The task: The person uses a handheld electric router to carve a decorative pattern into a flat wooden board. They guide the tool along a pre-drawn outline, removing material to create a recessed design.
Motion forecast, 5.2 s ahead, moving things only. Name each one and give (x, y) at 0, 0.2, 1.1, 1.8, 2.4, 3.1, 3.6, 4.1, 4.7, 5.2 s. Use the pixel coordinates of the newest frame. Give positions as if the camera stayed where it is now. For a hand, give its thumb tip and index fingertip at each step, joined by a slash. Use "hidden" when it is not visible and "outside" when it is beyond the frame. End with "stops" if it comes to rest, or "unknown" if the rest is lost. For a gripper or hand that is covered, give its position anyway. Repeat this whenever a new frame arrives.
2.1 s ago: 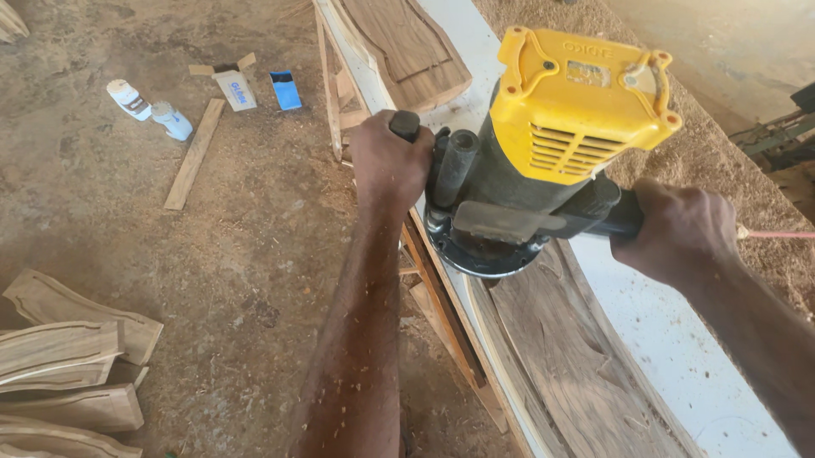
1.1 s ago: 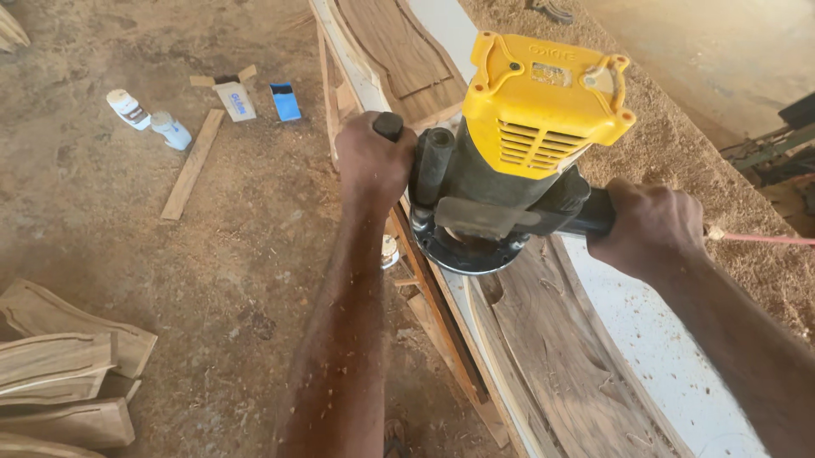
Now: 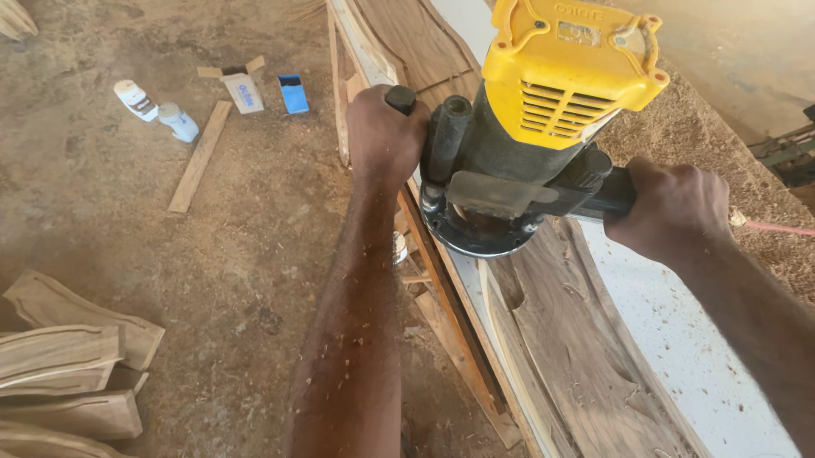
yellow and black electric router: (525, 136) (525, 148) (537, 149) (539, 154) (545, 158) (533, 141) (544, 155) (521, 131) (559, 157) (528, 138)
left hand: (415, 110)/(409, 126) (416, 111)/(409, 122) (425, 117)/(423, 126) (427, 122)/(418, 127) (434, 125)/(427, 137) (427, 113)/(421, 127) (436, 125)/(426, 134) (416, 104)/(407, 114) (445, 127)/(438, 134) (421, 114)/(416, 123)
right hand: (619, 213)/(632, 201) (622, 217)/(632, 204) (629, 216)/(640, 205) (634, 222)/(645, 211) (634, 227)/(645, 214) (631, 212)/(641, 200) (639, 223)/(650, 212) (622, 206)/(634, 194) (648, 222)/(657, 210) (622, 207)/(636, 197)

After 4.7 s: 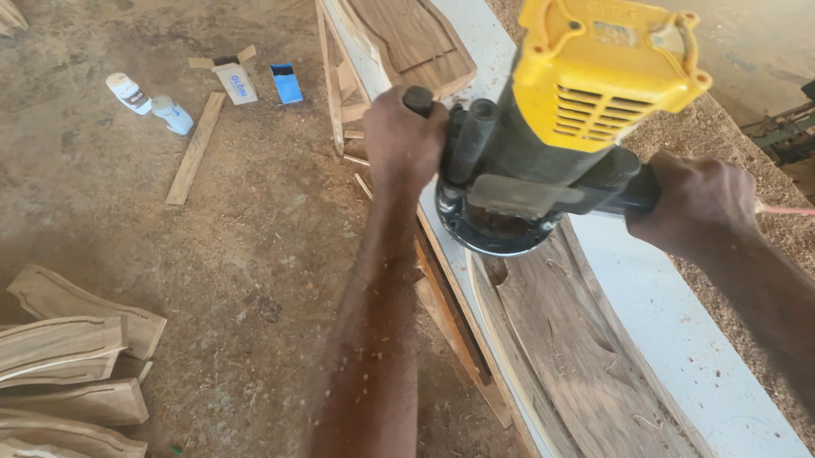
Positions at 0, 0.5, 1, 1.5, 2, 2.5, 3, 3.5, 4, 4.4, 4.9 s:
yellow and black electric router: (550, 137) (519, 119) (551, 130) (555, 118) (555, 109) (553, 138) (552, 134) (544, 137) (553, 148) (542, 138) (544, 133)
left hand: (435, 109)/(429, 116) (411, 96)/(406, 106) (443, 104)/(430, 105) (441, 91)/(437, 104) (449, 78)/(441, 94) (443, 95)/(437, 110) (451, 97)/(445, 103) (443, 99)/(436, 109) (446, 101)/(436, 112) (437, 103)/(431, 116) (439, 98)/(435, 108)
right hand: (640, 201)/(649, 188) (614, 187)/(627, 176) (641, 201)/(650, 191) (647, 193)/(655, 183) (647, 190)/(659, 181) (646, 202)/(660, 204) (642, 201)/(657, 202) (637, 213)/(658, 213) (638, 218)/(660, 216) (633, 209)/(649, 218) (637, 210)/(656, 212)

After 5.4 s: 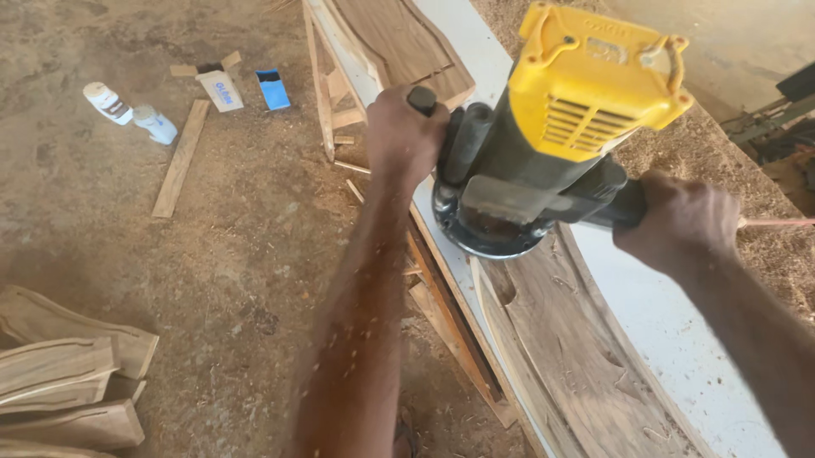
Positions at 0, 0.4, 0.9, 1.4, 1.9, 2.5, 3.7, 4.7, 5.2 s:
yellow and black electric router: (540, 142) (580, 130) (544, 141) (591, 132) (510, 150) (563, 136) (583, 143) (497, 171) (504, 188)
left hand: (436, 110)/(429, 122) (460, 104)/(450, 106) (428, 112)/(423, 117) (467, 104)/(455, 108) (404, 112)/(403, 125) (442, 108)/(440, 116) (450, 108)/(442, 108) (379, 123)/(375, 137) (383, 147)/(380, 153)
right hand: (631, 208)/(646, 213) (648, 194)/(666, 188) (633, 212)/(643, 200) (646, 188)/(669, 187) (611, 214)/(618, 211) (652, 198)/(659, 190) (648, 196)/(661, 183) (605, 215)/(614, 213) (610, 223)/(621, 224)

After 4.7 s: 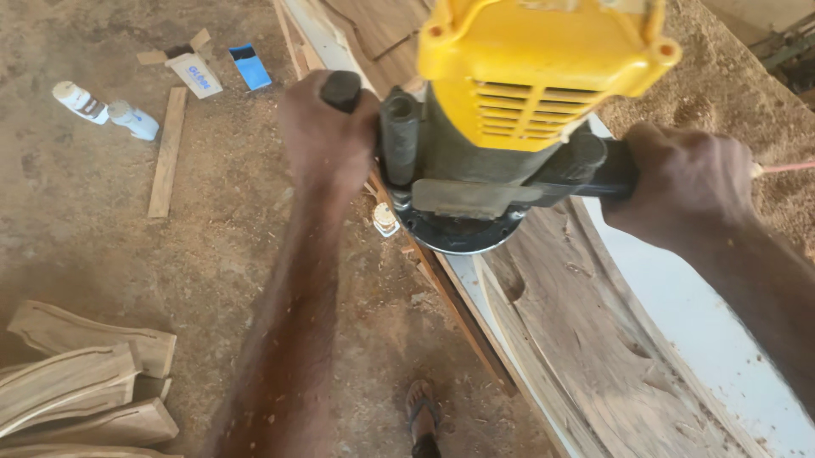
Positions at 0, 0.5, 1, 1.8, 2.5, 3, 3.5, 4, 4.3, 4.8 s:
yellow and black electric router: (499, 137) (507, 156) (542, 172) (565, 93) (538, 168) (543, 187) (572, 203) (555, 201) (539, 211) (524, 209)
left hand: (360, 98)/(358, 114) (369, 124)/(365, 131) (396, 129)/(389, 129) (411, 78)/(397, 76) (400, 129)/(389, 124) (390, 160)/(379, 155) (412, 173)/(398, 169) (416, 159)/(408, 156) (411, 154)/(399, 163) (393, 152)/(375, 184)
right hand: (623, 172)/(633, 169) (629, 181)/(642, 181) (653, 197)/(669, 193) (672, 150)/(680, 132) (652, 189)/(667, 180) (652, 184)/(663, 178) (671, 208)/(673, 186) (691, 243)/(711, 250) (686, 255)/(712, 272) (681, 251)/(710, 255)

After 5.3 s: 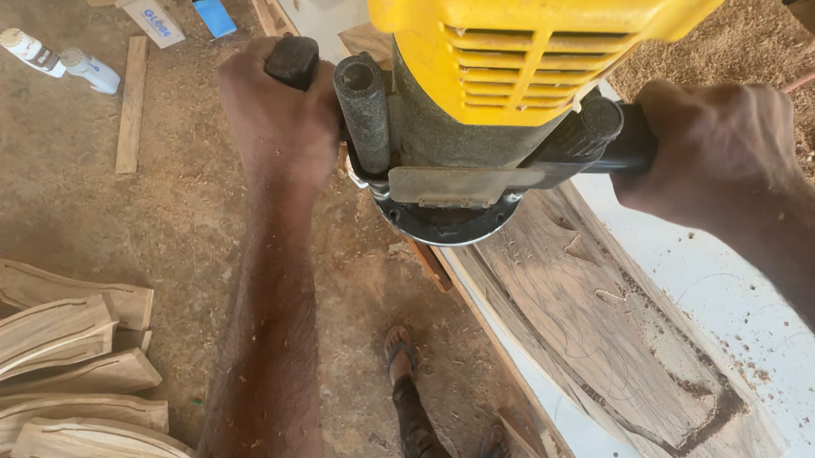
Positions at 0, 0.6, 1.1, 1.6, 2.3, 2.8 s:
yellow and black electric router: (481, 112) (488, 107) (485, 100) (467, 97) (416, 104) (349, 121)
left hand: (320, 69)/(312, 79) (314, 85)/(309, 100) (313, 85)/(308, 102) (302, 84)/(299, 100) (271, 87)/(275, 127) (257, 94)/(254, 127)
right hand: (640, 146)/(662, 139) (626, 121)/(656, 119) (630, 105)/(653, 104) (624, 107)/(637, 102) (589, 104)/(593, 93) (555, 118)/(547, 106)

